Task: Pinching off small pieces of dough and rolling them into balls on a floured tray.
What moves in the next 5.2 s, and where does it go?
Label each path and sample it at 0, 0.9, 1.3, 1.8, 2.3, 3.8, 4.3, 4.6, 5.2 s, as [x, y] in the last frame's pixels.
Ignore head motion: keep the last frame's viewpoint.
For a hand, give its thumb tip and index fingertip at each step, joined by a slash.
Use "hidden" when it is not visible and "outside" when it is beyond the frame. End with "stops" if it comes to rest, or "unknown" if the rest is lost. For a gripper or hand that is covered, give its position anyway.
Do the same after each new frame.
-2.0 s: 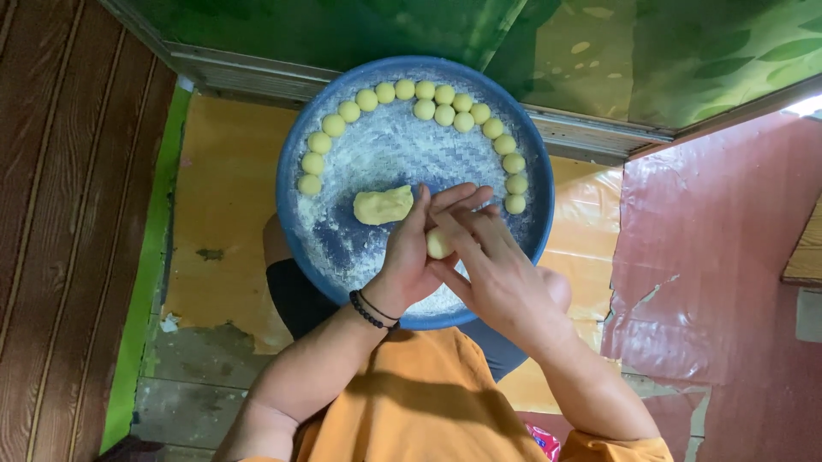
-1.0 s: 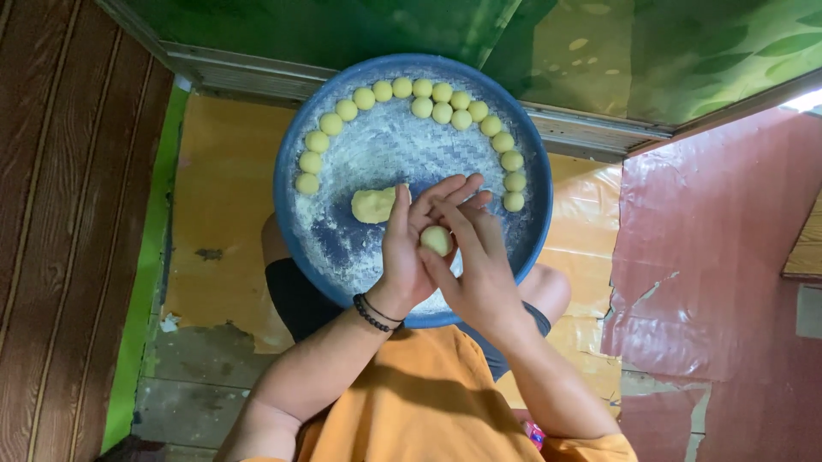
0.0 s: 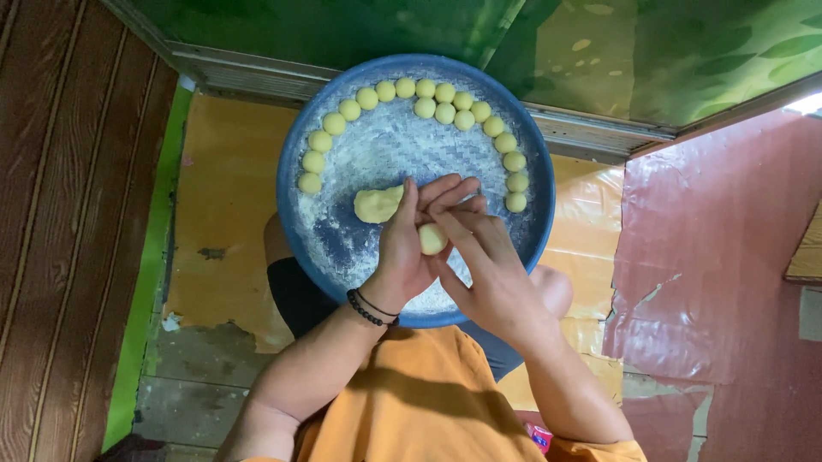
right hand: [439, 255]/[432, 210] [429, 247]/[424, 206] [431, 242]/[427, 204] [449, 230]/[437, 198] [429, 252]/[416, 212] [428, 248]/[433, 207] [426, 243]/[431, 210] [440, 245]/[441, 205] [442, 260]/[453, 222]

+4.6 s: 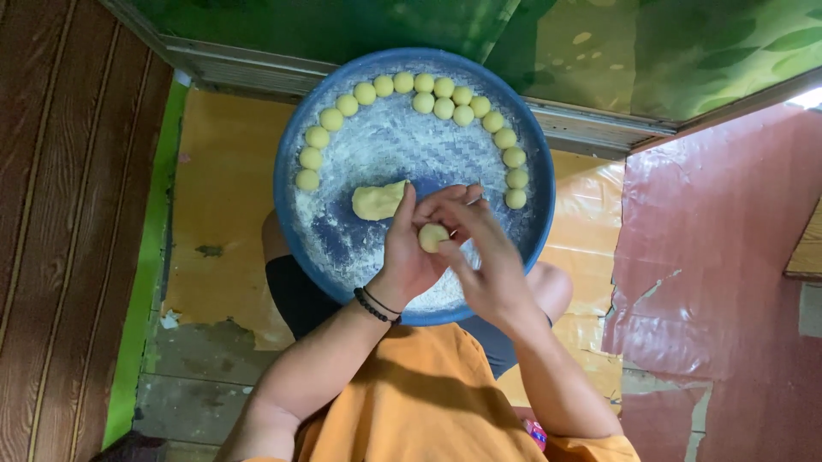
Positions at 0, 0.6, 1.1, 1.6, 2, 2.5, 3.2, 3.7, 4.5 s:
left hand: [405, 183]/[462, 185] [399, 180]/[473, 177] [411, 187]/[484, 188] [391, 175]/[452, 173] [394, 175]/[449, 166] [382, 176]/[436, 158] [383, 188]/[445, 161] [412, 185]/[465, 179] [417, 184]/[473, 181]
right hand: [440, 242]/[441, 202] [442, 257]/[453, 219] [432, 264]/[429, 234] [455, 253]/[463, 207] [441, 271]/[440, 223] [425, 303]/[446, 233] [447, 266]/[463, 216] [437, 251]/[443, 202] [430, 265]/[429, 214]

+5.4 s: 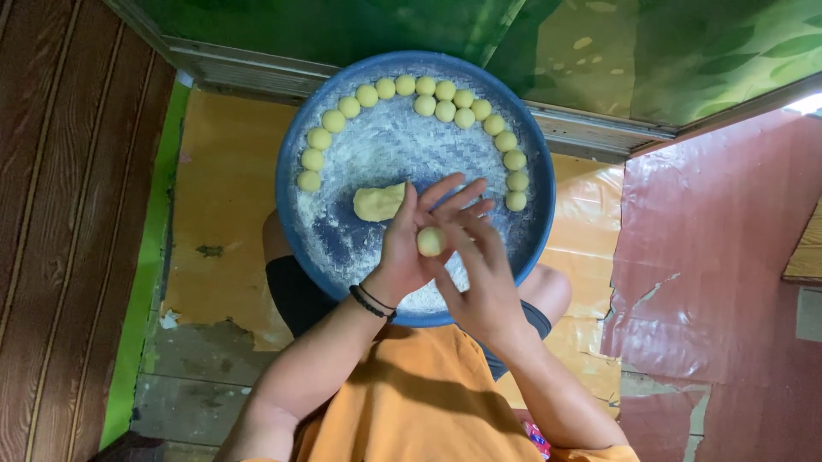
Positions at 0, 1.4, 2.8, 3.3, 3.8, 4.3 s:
small yellow dough ball: [430, 241] [477, 127] stops
metal fork: [477, 224] [477, 224] [440, 206] [411, 213] [413, 213] [421, 224]
left hand: [406, 183]/[458, 171] [406, 246]/[413, 256] [408, 210]/[399, 180] [406, 209]/[396, 183] [406, 208]/[395, 184] [411, 203]/[396, 184]
right hand: [434, 257]/[444, 217] [476, 139]/[477, 120] [451, 243]/[446, 209] [419, 259]/[417, 221] [429, 255]/[423, 219] [435, 269]/[426, 229]

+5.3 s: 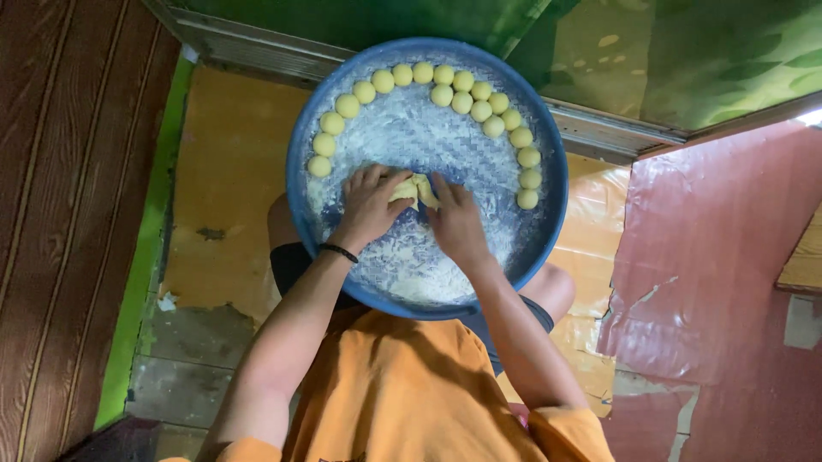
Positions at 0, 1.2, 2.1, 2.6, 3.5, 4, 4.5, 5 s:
small yellow dough piece: [426, 191] [411, 188] [426, 209] [435, 221] [432, 223] [431, 223] [434, 225] [438, 228]
left hand: [414, 197]/[410, 172] [377, 156]/[409, 170] [401, 180]/[439, 163] [429, 192]/[452, 186] [410, 183]/[448, 171] [414, 173]/[435, 202] [368, 153]/[427, 126] [423, 184]/[456, 173]
right hand: [432, 207]/[434, 173] [463, 241]/[472, 198] [400, 226]/[422, 154] [441, 168]/[492, 126] [423, 197]/[442, 141] [486, 159]/[457, 141] [391, 269]/[399, 175] [454, 163]/[478, 113]

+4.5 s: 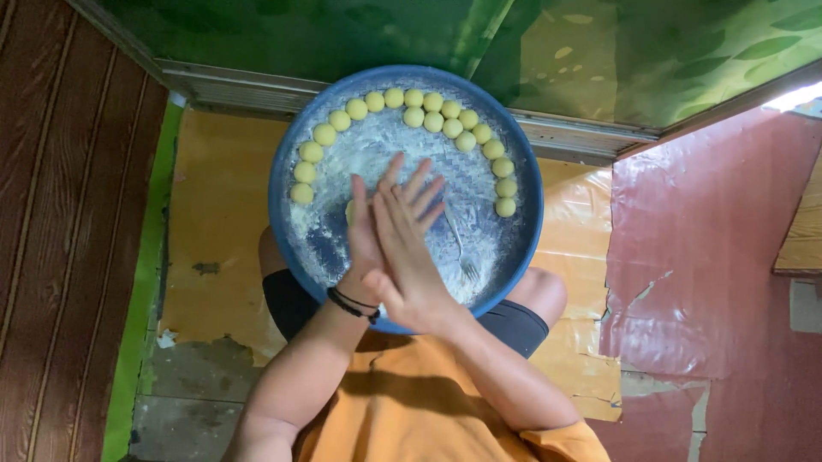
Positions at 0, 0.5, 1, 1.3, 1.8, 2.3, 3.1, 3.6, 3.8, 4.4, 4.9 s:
small yellow dough piece: [415, 240] [417, 242] [420, 244] hidden hidden hidden hidden hidden hidden hidden [420, 215]
left hand: [346, 178]/[401, 148] [404, 203]/[435, 190] [425, 218]/[439, 185] [362, 174]/[413, 153] [466, 258]/[461, 198] [437, 218]/[462, 165] [488, 274]/[501, 223] [482, 280]/[496, 199] [422, 226]/[457, 197] [425, 202]/[448, 247] [442, 206]/[439, 162]
right hand: [370, 284]/[377, 195] [429, 181]/[448, 132] [418, 202]/[418, 144] [362, 267]/[387, 189] [485, 179]/[482, 142] [476, 225]/[476, 146] [482, 200]/[425, 172] [516, 204]/[472, 161] [447, 247]/[438, 179] [447, 208]/[428, 173] [451, 217]/[456, 160]

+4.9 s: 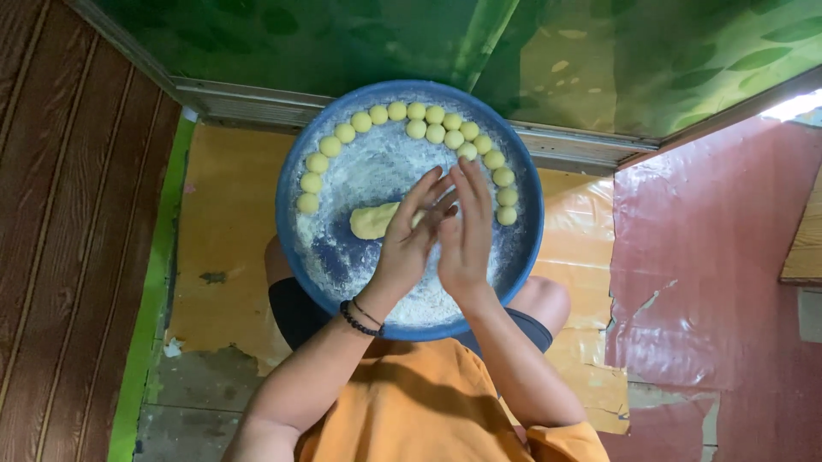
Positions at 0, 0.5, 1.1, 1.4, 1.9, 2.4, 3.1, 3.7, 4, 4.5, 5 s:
small yellow dough piece: [419, 219] [410, 240] [430, 228] [429, 230] [428, 233] [428, 236] [426, 239] [424, 241] [428, 244] [452, 236] [437, 236]
left hand: [440, 211]/[437, 169] [386, 178]/[426, 168] [429, 203]/[439, 184] [425, 204]/[452, 179] [410, 207]/[439, 193] [438, 227]/[432, 180] [406, 208]/[440, 194] [408, 191]/[446, 212] [410, 205]/[450, 218] [458, 249]/[452, 211] [444, 242]/[439, 232]
right hand: [448, 221]/[453, 167] [397, 254]/[417, 183] [472, 181]/[463, 148] [417, 232]/[425, 169] [427, 198]/[444, 151] [468, 182]/[465, 145] [433, 195]/[447, 150] [415, 269]/[425, 213] [415, 258]/[424, 218] [460, 240]/[447, 225] [434, 254]/[444, 211]

